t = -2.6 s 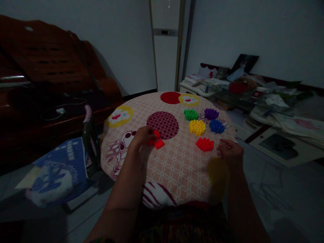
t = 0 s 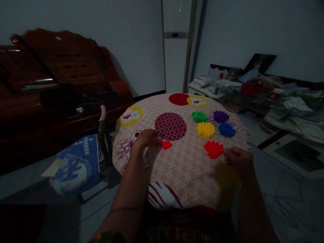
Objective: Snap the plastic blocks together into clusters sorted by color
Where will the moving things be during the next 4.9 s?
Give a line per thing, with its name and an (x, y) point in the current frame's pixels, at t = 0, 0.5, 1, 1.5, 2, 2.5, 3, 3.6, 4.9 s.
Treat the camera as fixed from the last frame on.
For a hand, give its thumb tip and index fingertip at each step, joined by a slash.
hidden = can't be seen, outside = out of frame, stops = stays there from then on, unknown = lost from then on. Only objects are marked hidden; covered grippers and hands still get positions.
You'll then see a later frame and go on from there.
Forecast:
red plastic block: (158, 143) (188, 141) (214, 166) (224, 155) (223, 154) hidden hidden hidden hidden
red plastic block: (167, 144) (167, 144) (167, 144) (167, 144) (167, 144) (167, 145) (203, 150) (230, 148) hidden
left hand: (158, 142)/(158, 139) (186, 141)/(187, 141) (215, 162)/(213, 161) (201, 144)/(200, 146) (194, 141)/(195, 142) (164, 142)/(164, 141) (202, 154)/(204, 150) (207, 152)/(206, 146) (211, 164)/(216, 143)
right hand: (223, 150)/(224, 154) (222, 150)/(222, 153) (215, 166)/(216, 166) (225, 157)/(226, 156) (223, 158)/(226, 155) (229, 155)/(230, 153) (217, 156)/(216, 152) (229, 148)/(232, 152) (237, 138)/(235, 134)

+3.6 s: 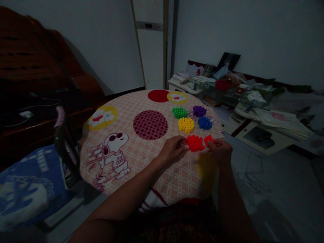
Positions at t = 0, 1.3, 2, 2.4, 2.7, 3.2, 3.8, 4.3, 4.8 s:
red block cluster: (194, 143) (198, 144) (153, 124) (139, 135) (133, 135) stops
yellow block cluster: (186, 125) (186, 125) (153, 116) (152, 116) (153, 117) (141, 113) (141, 114) (136, 114) (140, 116)
blue block cluster: (205, 123) (205, 123) (164, 128) (161, 129) (161, 129) (159, 134) (152, 150) stops
green block cluster: (179, 113) (179, 113) (179, 113) (179, 113) (177, 112) (149, 124) (149, 124) (144, 128) (144, 128)
purple block cluster: (199, 111) (199, 111) (199, 111) (193, 109) (189, 114) (152, 115) (153, 115) (144, 115) (144, 115)
left hand: (188, 147)/(187, 141) (193, 157)/(196, 137) (155, 130)/(153, 118) (150, 124)/(147, 116) (148, 124)/(148, 117) (141, 115)/(141, 113) (143, 120)/(141, 115) (130, 116)/(128, 111) (139, 115)/(143, 114)
right hand: (207, 140)/(210, 144) (214, 130)/(212, 126) (156, 117)/(153, 112) (192, 102)/(195, 100) (183, 108)/(184, 108) (150, 123)/(145, 115) (158, 123)/(156, 120) (151, 111)/(148, 111) (160, 115)/(156, 112)

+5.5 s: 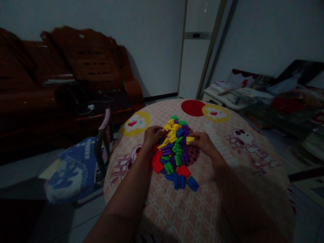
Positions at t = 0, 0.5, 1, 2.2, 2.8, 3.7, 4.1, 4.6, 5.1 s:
yellow plastic block: (190, 140) (208, 132) hidden (214, 133) stops
yellow plastic block: hidden hidden hidden (169, 125) (189, 127) (214, 126) (220, 134) stops
left hand: (162, 131)/(164, 130) (182, 143)/(187, 136) (187, 156)/(195, 155) (168, 128)/(168, 123) (185, 129)/(188, 119) (187, 129)/(190, 120) (175, 124)/(175, 119) (174, 125)/(174, 120) (172, 125)/(171, 120)
right hand: (189, 143)/(188, 137) (206, 134)/(207, 128) unknown

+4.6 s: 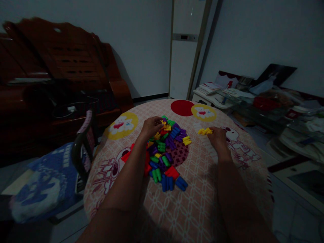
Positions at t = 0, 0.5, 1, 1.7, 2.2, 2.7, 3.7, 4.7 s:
yellow plastic block: (208, 131) (207, 131) (208, 132) (213, 134) (217, 137) (213, 135) (207, 131) hidden
yellow plastic block: hidden hidden hidden hidden hidden hidden (166, 127) (185, 126)
left hand: (163, 126)/(163, 121) (160, 126)/(160, 121) (159, 126)/(159, 118) (162, 130)/(164, 125) (163, 132)/(163, 127) (163, 132)/(164, 125) (164, 131)/(164, 126) (183, 124)/(181, 129)
right hand: (209, 134)/(208, 129) (209, 134)/(206, 129) (214, 133)/(212, 124) (216, 133)/(214, 129) (218, 138)/(217, 137) (216, 135)/(214, 133) (209, 134)/(207, 129) (188, 129)/(187, 127)

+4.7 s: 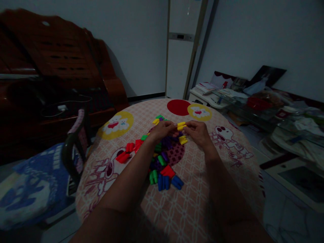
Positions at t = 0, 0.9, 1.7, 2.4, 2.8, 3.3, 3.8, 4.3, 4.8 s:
yellow plastic block: (181, 126) hidden (201, 133) (200, 132) hidden hidden hidden hidden hidden
yellow plastic block: hidden hidden hidden hidden (157, 121) (157, 122) (189, 126) (201, 133) (199, 141)
left hand: (179, 124)/(177, 128) (173, 123)/(172, 125) (174, 123)/(172, 125) (157, 121)/(157, 121) (158, 128)/(161, 127) (155, 127)/(157, 129) (187, 133)/(189, 132) (186, 136)/(190, 134) (183, 133)/(187, 131)

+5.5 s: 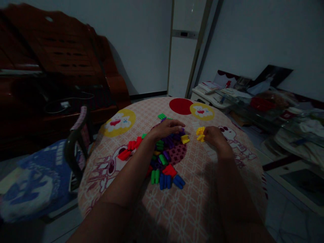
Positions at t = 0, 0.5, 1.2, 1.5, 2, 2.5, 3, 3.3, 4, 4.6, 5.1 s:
yellow plastic block: hidden hidden hidden hidden hidden (168, 130) (193, 130) (212, 126) (208, 135) (206, 135) hidden
yellow plastic block: hidden hidden hidden hidden hidden hidden (184, 132) (182, 131) (178, 128) (183, 129) (186, 128)
left hand: (181, 128)/(186, 127) (175, 124)/(177, 122) (170, 132)/(173, 128) (169, 131)/(170, 129) (166, 120)/(168, 124) (169, 133)/(165, 132) (192, 132)/(189, 133) (187, 127)/(184, 132) (183, 128)/(182, 133) (183, 131)/(188, 127) (188, 131)/(186, 127)
right hand: (207, 137)/(203, 135) (206, 134)/(203, 134) (202, 128)/(202, 130) (203, 127)/(203, 129) (203, 126)/(202, 128) (205, 125)/(206, 128) (196, 131)/(195, 131) (216, 127)/(216, 128) (210, 136)/(212, 138) (210, 134)/(211, 135) (186, 136)/(190, 139)

